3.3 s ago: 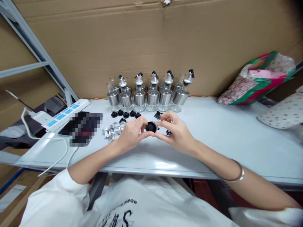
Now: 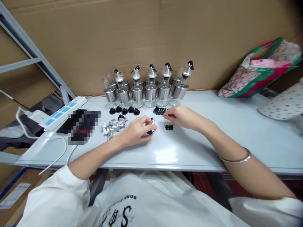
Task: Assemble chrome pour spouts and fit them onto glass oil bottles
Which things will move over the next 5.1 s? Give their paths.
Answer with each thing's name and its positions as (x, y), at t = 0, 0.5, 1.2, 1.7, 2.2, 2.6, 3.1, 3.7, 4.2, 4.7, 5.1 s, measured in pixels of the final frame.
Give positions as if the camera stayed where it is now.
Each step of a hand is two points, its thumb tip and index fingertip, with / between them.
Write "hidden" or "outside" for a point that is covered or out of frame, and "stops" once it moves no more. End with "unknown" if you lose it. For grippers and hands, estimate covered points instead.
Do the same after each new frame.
chrome pour spout: (152, 125) (152, 124) (148, 120) (148, 122) (150, 126) (150, 125) (149, 124) (150, 125) (150, 127) (150, 129) (150, 130)
black ribbed stopper: (150, 132) (149, 132) (145, 126) hidden hidden hidden hidden hidden hidden hidden hidden
black spout lever: (165, 112) (166, 116) (162, 116) (159, 119) (155, 129) (154, 126) (154, 124) (156, 126) (156, 127) stops
left hand: (151, 132)/(154, 129) (149, 132)/(154, 130) (147, 127)/(150, 124) (142, 129)/(147, 126) (154, 131)/(150, 129) (153, 128)/(149, 129) (153, 129)/(148, 125) (155, 133)/(150, 128) (157, 139)/(150, 129) (157, 140)/(150, 130) (157, 139)/(153, 130)
right hand: (165, 117)/(163, 120) (170, 116)/(164, 118) (168, 115)/(164, 117) (163, 120)/(162, 122) (160, 128)/(158, 131) (158, 130)/(154, 123) (155, 123)/(153, 121) (157, 124)/(152, 120) (157, 126)/(150, 122) (155, 129)/(148, 124) (156, 130)/(149, 124)

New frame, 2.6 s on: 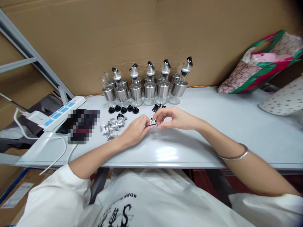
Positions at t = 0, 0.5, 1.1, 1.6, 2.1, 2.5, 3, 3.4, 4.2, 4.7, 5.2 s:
chrome pour spout: (149, 123) (148, 123) (149, 124) (149, 125) (149, 127) (149, 129) (149, 127) (148, 129) (149, 134) stops
black spout lever: (152, 125) (153, 122) (154, 124) (154, 125) (153, 127) (153, 128) (153, 129) (152, 130) (153, 134) (151, 133) (150, 132)
left hand: (152, 126)/(148, 128) (152, 127)/(147, 124) (154, 131)/(149, 127) (156, 137)/(149, 128) (156, 138)/(149, 128) (156, 138)/(152, 128) (155, 136)/(150, 133) (156, 139)/(153, 125) (156, 142)/(153, 131) (156, 141)/(153, 129) (153, 136)/(153, 129)
right hand: (157, 128)/(153, 122) (154, 122)/(152, 119) (156, 123)/(151, 118) (156, 124)/(149, 120) (154, 127)/(147, 123) (155, 128)/(148, 123) (155, 129)/(149, 124) (154, 128)/(148, 125) (157, 135)/(153, 130) (154, 134)/(152, 130) (153, 132)/(150, 129)

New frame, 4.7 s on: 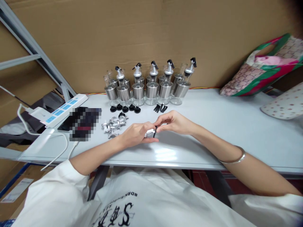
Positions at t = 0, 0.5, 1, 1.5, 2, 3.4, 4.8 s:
chrome pour spout: (150, 132) (149, 132) (149, 132) (147, 127) (147, 126) (148, 127) (150, 120)
black spout lever: (155, 132) (153, 131) (153, 130) (154, 124) (155, 127) (154, 130) (156, 123)
left hand: (158, 141)/(155, 129) (155, 136)/(154, 128) (153, 134)/(154, 129) (150, 129)/(144, 129) (153, 133)/(150, 121) (151, 134)/(152, 124) (152, 125)/(147, 125)
right hand: (156, 134)/(154, 129) (154, 132)/(152, 129) (154, 131)/(152, 127) (157, 126)/(152, 122) (158, 129)/(156, 124) (155, 135)/(159, 133) (156, 121)/(162, 128)

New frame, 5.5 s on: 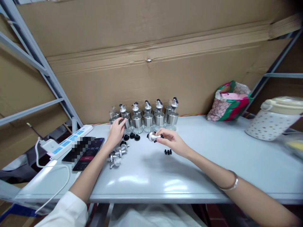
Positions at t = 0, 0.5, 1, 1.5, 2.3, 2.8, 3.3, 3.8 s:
chrome pour spout: (152, 136) (154, 135) (167, 131) (168, 124) (165, 128) (164, 130) (159, 126) (159, 129)
black ribbed stopper: (148, 136) (149, 134) hidden hidden (162, 131) (163, 134) (158, 132) (158, 134)
black spout lever: (159, 138) (165, 132) (170, 126) (174, 121) (172, 124) (164, 125) hidden hidden
steel-sleeved glass oil bottle: (114, 120) (114, 123) (135, 133) (151, 154) (156, 159) (155, 160) stops
left hand: (123, 126)/(126, 120) (119, 127)/(114, 124) (137, 134)/(139, 133) (154, 157)/(158, 156) (158, 168)/(163, 164) (157, 170)/(162, 166) (158, 168)/(160, 161) (158, 170)/(161, 163)
right hand: (156, 139)/(156, 141) (157, 137)/(158, 139) (169, 124)/(169, 133) (169, 124)/(179, 125) (167, 126)/(175, 121) (167, 126)/(166, 127) (156, 143)/(154, 125) (158, 141)/(153, 127)

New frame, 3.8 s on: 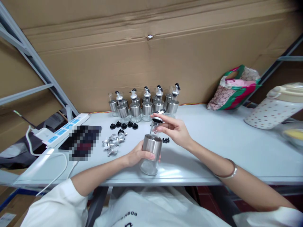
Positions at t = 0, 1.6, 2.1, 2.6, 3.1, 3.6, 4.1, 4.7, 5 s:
chrome pour spout: (160, 115) (98, 99) (109, 97) stops
black ribbed stopper: (158, 120) (100, 104) (110, 101) stops
black spout lever: hidden (95, 95) (107, 93) stops
steel-sleeved glass oil bottle: (151, 149) (104, 113) (113, 111) stops
chrome pour spout: hidden (122, 136) (122, 136) (122, 136) (143, 136) (149, 140) (151, 142) stops
left hand: (155, 157)/(159, 150) (110, 112)/(100, 109) (115, 118)/(109, 108) (122, 135)/(124, 134) (141, 137)/(140, 140) (151, 151)/(154, 141) (157, 153)/(154, 145) stops
right hand: (156, 129)/(152, 115) (170, 114)/(163, 108) (166, 117)/(162, 114) (162, 122)/(157, 120) (153, 132)/(150, 132) (153, 134)/(150, 136) (159, 134)/(158, 137) (163, 135)/(161, 139) (164, 133)/(160, 135)

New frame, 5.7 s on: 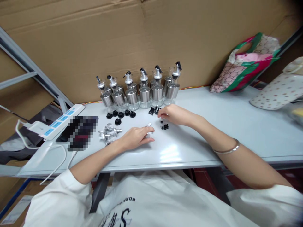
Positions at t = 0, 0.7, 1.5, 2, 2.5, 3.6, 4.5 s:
chrome pour spout: (149, 129) (149, 129) (148, 131) (148, 133) (148, 134) (144, 132) (143, 122)
small black plug: (161, 122) (161, 119) (153, 125) (152, 129) (151, 130) hidden hidden
left hand: (153, 140)/(152, 133) (153, 140)/(152, 133) (146, 136)/(151, 135) (146, 138)/(151, 138) (147, 140)/(151, 139) (148, 140)/(151, 137) (145, 127)/(141, 118)
right hand: (164, 115)/(159, 119) (165, 118)/(161, 122) (152, 130)/(156, 128) (151, 131)/(156, 130) (150, 133)/(153, 130) (151, 126)/(144, 129) (150, 117)/(150, 118)

